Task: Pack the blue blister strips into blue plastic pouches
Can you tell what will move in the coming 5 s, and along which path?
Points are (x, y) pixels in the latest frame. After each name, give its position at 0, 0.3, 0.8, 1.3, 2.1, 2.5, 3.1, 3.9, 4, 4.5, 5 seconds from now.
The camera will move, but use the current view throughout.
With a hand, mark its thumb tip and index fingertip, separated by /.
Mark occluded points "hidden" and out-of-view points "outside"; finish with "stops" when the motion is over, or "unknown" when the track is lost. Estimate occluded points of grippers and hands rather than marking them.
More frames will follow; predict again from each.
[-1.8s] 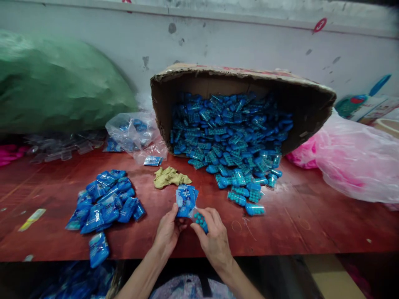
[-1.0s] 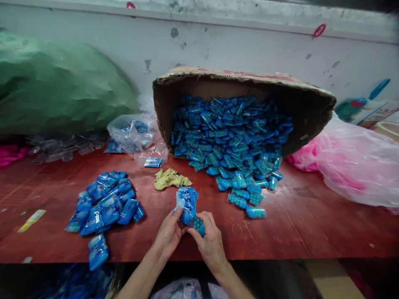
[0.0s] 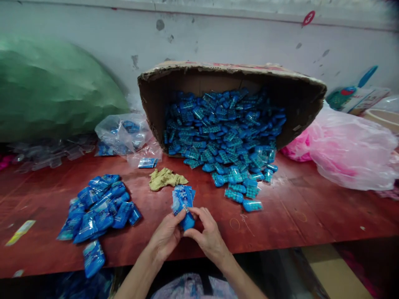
blue plastic pouch: (185, 218) (185, 219) (186, 219) (188, 221) (190, 218) (151, 203) (122, 185) stops
left hand: (186, 210)/(189, 210) (185, 216)/(192, 211) (188, 214)/(195, 212) (188, 218)/(196, 215) (191, 218)/(197, 217) (155, 204)/(155, 200) (169, 178)/(167, 170) (183, 208)/(180, 203) (184, 207)/(185, 205) (186, 203)/(185, 204) (188, 210)/(186, 211)
right hand: (187, 230)/(188, 211) (189, 236)/(190, 202) (192, 230)/(189, 205) (193, 233)/(191, 205) (196, 227)/(192, 209) (194, 217)/(190, 204) (175, 177)/(174, 178) (191, 204)/(186, 203) (190, 206)/(184, 202) (188, 201)/(187, 207) (211, 203)/(211, 200)

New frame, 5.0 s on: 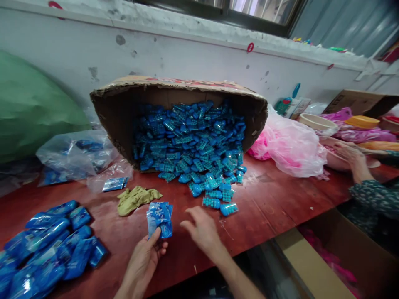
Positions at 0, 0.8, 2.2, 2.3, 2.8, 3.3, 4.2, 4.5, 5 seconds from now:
blue plastic pouch: (159, 224) (158, 232) (158, 232) (157, 231) (155, 230) (155, 233) (157, 233) (154, 232) (156, 230)
blue blister strip: (229, 209) (229, 209) (229, 209) (229, 209) (194, 218) (173, 234) (174, 239) (168, 234) hidden
left hand: (165, 230)/(163, 232) (161, 233)/(163, 237) (158, 236)/(160, 243) (156, 236)/(157, 243) (151, 235)/(154, 239) (151, 235)/(154, 239) (151, 233)/(151, 232) (155, 228)/(158, 228) (153, 228)/(157, 224)
right hand: (188, 217)/(189, 213) (171, 229)/(170, 215) (170, 235)/(163, 220) (175, 228)/(171, 214) (190, 219)/(191, 206) (171, 237)/(168, 224) (168, 238)/(165, 225) (163, 241)/(160, 228) (161, 241)/(158, 213)

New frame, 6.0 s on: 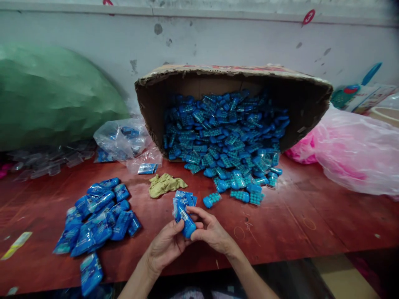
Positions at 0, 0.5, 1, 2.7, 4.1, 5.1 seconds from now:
blue plastic pouch: (186, 222) (186, 221) (163, 211) (135, 181) stops
left hand: (185, 220)/(194, 217) (190, 222)/(196, 220) (156, 210)/(166, 207) (182, 212)/(182, 208) (179, 207)/(180, 214) (181, 212)/(182, 220)
right hand: (190, 240)/(185, 209) (193, 235)/(186, 213) (191, 227)/(187, 207) (185, 210)/(180, 207) (211, 199)/(213, 199) (200, 201)/(203, 193)

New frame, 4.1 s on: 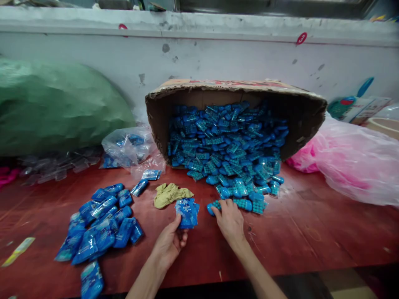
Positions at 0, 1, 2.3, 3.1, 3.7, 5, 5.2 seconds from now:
blue blister strip: (215, 208) (213, 207) (202, 223) (194, 228) hidden hidden hidden
blue plastic pouch: (187, 217) (187, 219) (183, 221) (185, 225) (188, 231) (191, 226) (193, 226)
left hand: (182, 214)/(183, 222) (184, 220)/(185, 228) (177, 218)/(179, 221) (181, 217)/(183, 216) (186, 226)/(192, 218) (195, 227)/(196, 222) (195, 228)/(197, 225)
right hand: (213, 207)/(215, 207) (203, 209)/(206, 200) (206, 223)/(202, 216) (195, 235)/(192, 220) (194, 247)/(191, 213) (199, 237)/(196, 211) (200, 237)/(197, 211)

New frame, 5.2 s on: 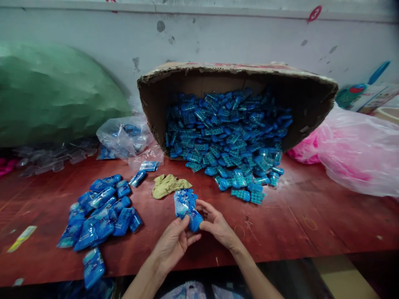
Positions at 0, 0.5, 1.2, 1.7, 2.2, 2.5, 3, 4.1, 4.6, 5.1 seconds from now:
blue plastic pouch: (191, 216) (146, 199) (126, 172) stops
blue plastic pouch: hidden (184, 205) (184, 205) (184, 205) (183, 203) (183, 206) (184, 205) (184, 208) (184, 209) (185, 213)
blue blister strip: (223, 183) (223, 183) (223, 183) (223, 183) (223, 183) (223, 183) (223, 183) (215, 188) stops
left hand: (193, 218)/(195, 215) (135, 202)/(150, 196) (173, 183)/(174, 178) (169, 202)/(167, 196) (176, 207)/(170, 201) (180, 206)/(182, 209) (183, 202)/(183, 208) (180, 209)/(178, 216) (180, 207)/(179, 215) (181, 211)/(181, 217)
right hand: (198, 227)/(195, 202) (196, 218)/(192, 205) (180, 182)/(176, 181) (188, 207)/(188, 203) (189, 203)/(187, 202) (184, 209)/(184, 200) (185, 202)/(186, 210) (220, 189)/(216, 187) (211, 203)/(209, 196) (209, 203)/(208, 198)

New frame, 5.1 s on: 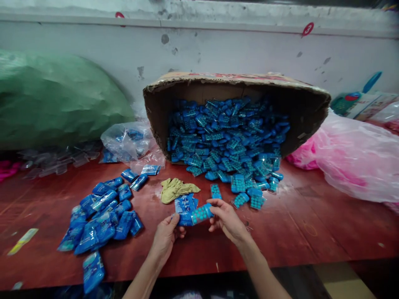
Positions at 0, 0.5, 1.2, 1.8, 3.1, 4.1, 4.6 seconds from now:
blue plastic pouch: (186, 217) (184, 219) (186, 218) (188, 224) (188, 227) (133, 209) (108, 201)
blue blister strip: (202, 214) (202, 218) (198, 224) (192, 231) hidden hidden hidden
left hand: (181, 214)/(182, 221) (178, 215)/(180, 221) (181, 214)/(182, 215) (183, 217)/(189, 214) (188, 222)/(191, 223) (127, 202)/(121, 194) (171, 192)/(171, 182)
right hand: (209, 207)/(208, 202) (209, 214)/(212, 208) (202, 230)/(205, 225) (192, 242)/(196, 210) (192, 241)/(190, 218) (184, 189)/(187, 186) (188, 209)/(188, 202)

